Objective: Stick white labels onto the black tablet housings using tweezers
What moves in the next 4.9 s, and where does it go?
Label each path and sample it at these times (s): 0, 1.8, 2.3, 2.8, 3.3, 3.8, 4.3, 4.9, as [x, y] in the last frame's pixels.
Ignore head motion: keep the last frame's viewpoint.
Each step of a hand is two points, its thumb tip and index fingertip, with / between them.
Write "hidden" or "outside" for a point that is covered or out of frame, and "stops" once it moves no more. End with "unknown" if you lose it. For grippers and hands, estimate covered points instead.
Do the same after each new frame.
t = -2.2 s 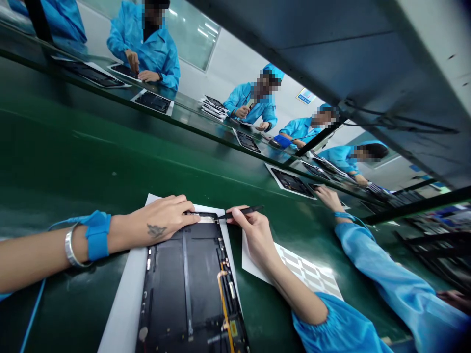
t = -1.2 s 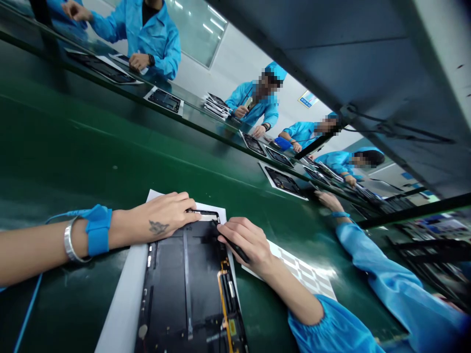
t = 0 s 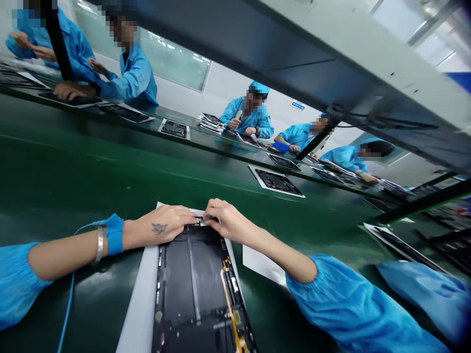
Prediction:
black tweezers: hidden [239, 227] [248, 241] [233, 254] [230, 270] [287, 227] [350, 221] [319, 257]
black tablet housing on white paper: [199, 289] [199, 289] [201, 194] [167, 148] [160, 147] stops
black tablet housing on white paper: [277, 181] [277, 181] [277, 181] [277, 181] [267, 170] [247, 168] [233, 214] [205, 310]
left hand: [183, 222]/[198, 225] [187, 214]/[196, 206] [172, 152]/[166, 153] [162, 132]/[162, 121] [234, 167]/[237, 172] [214, 171]/[214, 173] unknown
right hand: [208, 220]/[204, 223] [234, 225]/[219, 223] [248, 234]/[234, 232] [237, 248]/[222, 245] [223, 261]/[216, 251] [285, 212]/[263, 218] [350, 217]/[320, 210] [318, 249]/[306, 254]

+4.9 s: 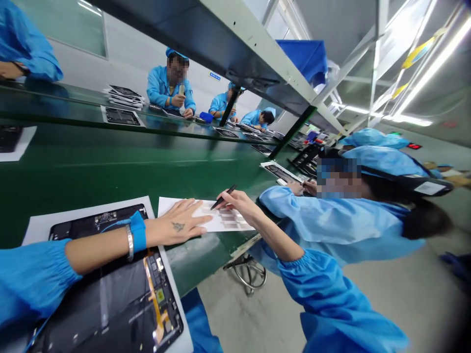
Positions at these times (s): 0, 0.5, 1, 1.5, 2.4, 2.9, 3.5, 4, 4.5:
black tweezers: [223, 198] [220, 196] [218, 190] [143, 192] [144, 195] [144, 195] [144, 196] [145, 195] [139, 201]
small white label: hidden hidden [200, 202] [125, 213] [128, 216] stops
left hand: [205, 231]/[212, 219] [203, 228]/[212, 219] [175, 212]/[181, 202] [97, 222]/[111, 223] [100, 222]/[110, 228] [100, 222]/[111, 227] [100, 223]/[112, 228] [96, 223]/[119, 223] [98, 223]/[117, 223]
right hand: [219, 193]/[217, 200] [217, 192]/[216, 201] [215, 184]/[211, 191] [132, 184]/[140, 198] [134, 189]/[141, 202] [135, 189]/[141, 203] [135, 189]/[142, 203] [133, 190]/[140, 202] [127, 199]/[129, 208]

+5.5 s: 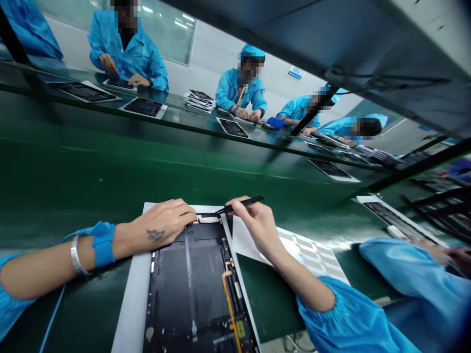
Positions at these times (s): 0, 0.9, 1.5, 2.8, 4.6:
black tweezers: [239, 205] [240, 206] [245, 199] [218, 226] [251, 197]
left hand: [186, 220]/[197, 223] [186, 222]/[203, 221] [191, 220]/[211, 219] [179, 222]/[196, 224] unknown
right hand: [229, 202]/[225, 209] [233, 201]/[229, 209] [240, 195]/[232, 200] [218, 221]/[209, 223] [248, 194]/[239, 199]

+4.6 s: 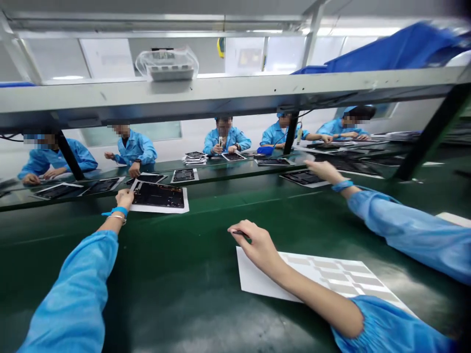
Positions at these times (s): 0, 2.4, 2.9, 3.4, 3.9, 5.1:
black tweezers: [238, 232] [236, 225] hidden hidden hidden [356, 257]
black tablet housing on white paper: [304, 177] [304, 177] [247, 191] [240, 192] [234, 194] hidden
right hand: [235, 230]/[229, 237] [231, 229]/[231, 233] [230, 196]/[232, 191] [224, 200]/[225, 195] [215, 202]/[217, 197] [351, 256]/[333, 253]

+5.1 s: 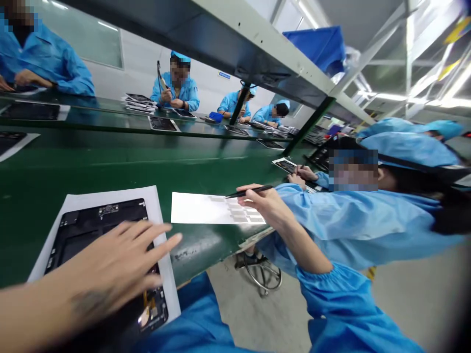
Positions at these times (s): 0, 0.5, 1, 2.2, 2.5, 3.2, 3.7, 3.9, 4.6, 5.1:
black tweezers: [249, 191] [234, 187] [233, 187] [235, 182] [242, 175] [142, 183] stops
black tablet housing on white paper: hidden [121, 254] [121, 254] [121, 254] [114, 271] [136, 268] stops
small white label: hidden hidden hidden [224, 195] [229, 185] [135, 206] stops
right hand: [247, 189]/[237, 191] [229, 183]/[227, 190] [227, 183]/[226, 192] [229, 176]/[228, 186] [241, 167]/[237, 176] [130, 180]/[143, 193] [131, 181]/[148, 195] stops

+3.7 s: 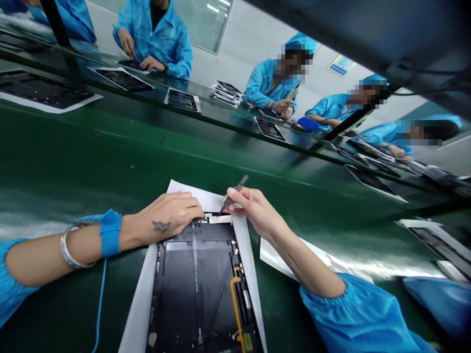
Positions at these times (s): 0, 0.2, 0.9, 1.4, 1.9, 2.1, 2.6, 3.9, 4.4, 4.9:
black tweezers: [234, 194] [234, 194] [233, 195] [233, 194] [235, 195] [244, 201] [233, 218] [252, 208] [253, 207] [260, 211]
left hand: [195, 212]/[200, 219] [197, 212]/[201, 219] [196, 213]/[199, 220] [192, 211]/[199, 220] [193, 212]/[205, 220] [194, 213]/[204, 219] [196, 214]/[202, 220] [196, 220]/[214, 222] [196, 219]/[213, 221] [206, 218]/[225, 219]
right hand: [225, 188]/[231, 207] [225, 188]/[231, 207] [224, 189]/[229, 206] [224, 189]/[230, 207] [224, 190]/[226, 207] [234, 195]/[228, 206] [221, 218]/[214, 219] [246, 200]/[238, 210] stops

